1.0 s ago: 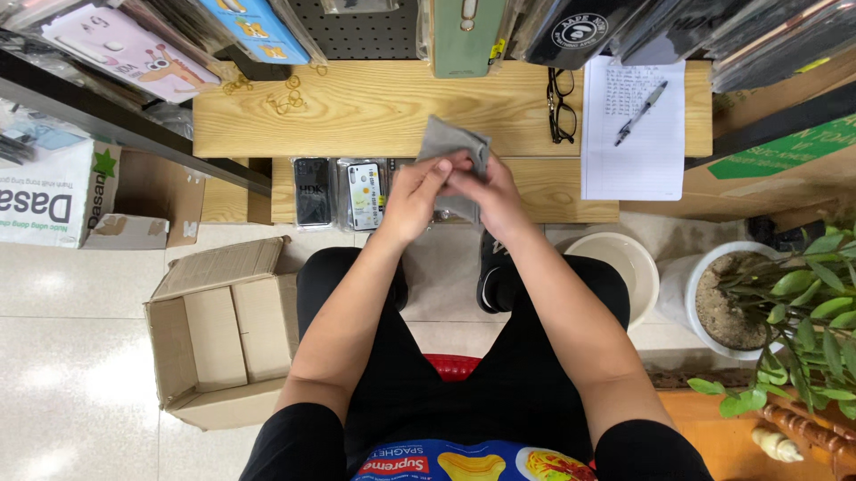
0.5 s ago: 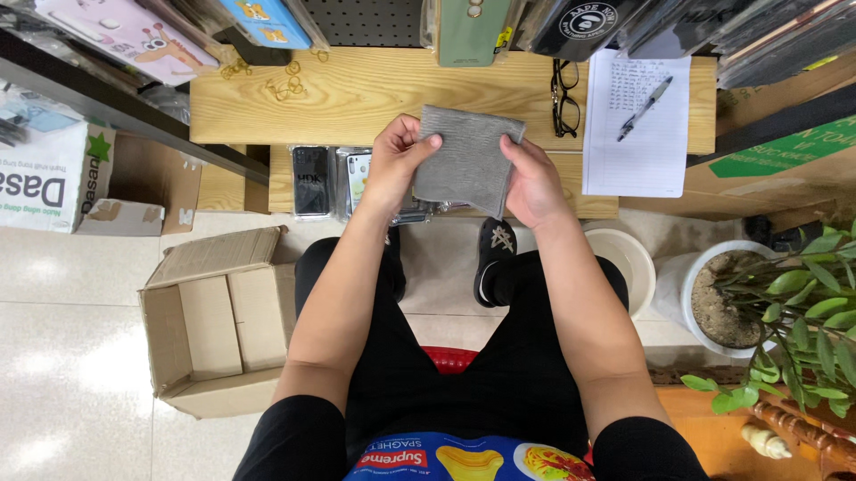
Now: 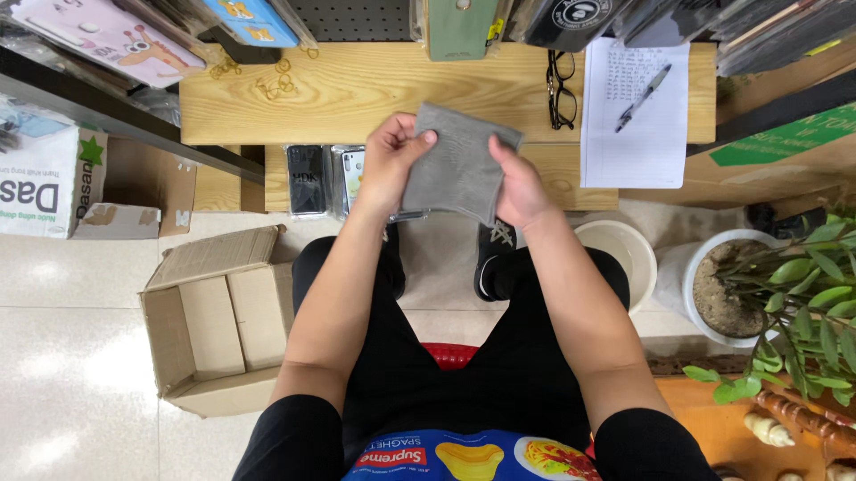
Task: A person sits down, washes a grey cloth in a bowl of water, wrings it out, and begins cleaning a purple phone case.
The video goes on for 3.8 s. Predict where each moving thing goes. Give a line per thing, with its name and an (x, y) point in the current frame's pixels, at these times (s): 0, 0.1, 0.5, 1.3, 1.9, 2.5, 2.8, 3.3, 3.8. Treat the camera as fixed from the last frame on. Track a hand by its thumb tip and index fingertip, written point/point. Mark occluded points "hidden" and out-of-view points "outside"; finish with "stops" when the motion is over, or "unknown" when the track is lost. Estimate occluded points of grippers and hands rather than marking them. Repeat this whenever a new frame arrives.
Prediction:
grey cloth: (459, 163) (465, 160) (527, 117) (528, 110) (526, 113) (498, 195) (493, 220) (474, 226) (509, 223)
purple phone case in plastic bag: hidden hidden (460, 171) (450, 171) (469, 195) (375, 202) (363, 195) (367, 192) (452, 215)
left hand: (434, 139)/(427, 135) (431, 136)/(425, 131) (456, 188)/(462, 191) (445, 180)/(448, 191) (469, 211)/(468, 219) (382, 239)/(363, 226) (362, 242)/(346, 225) (368, 236)/(360, 222) (448, 286)/(430, 268)
right hand: (489, 138)/(459, 137) (493, 134)/(460, 136) (571, 104)/(545, 94) (576, 88)/(551, 87) (551, 85)/(544, 100) (487, 172)/(498, 180) (497, 201)/(500, 207) (470, 201)/(472, 214) (475, 224)/(485, 210)

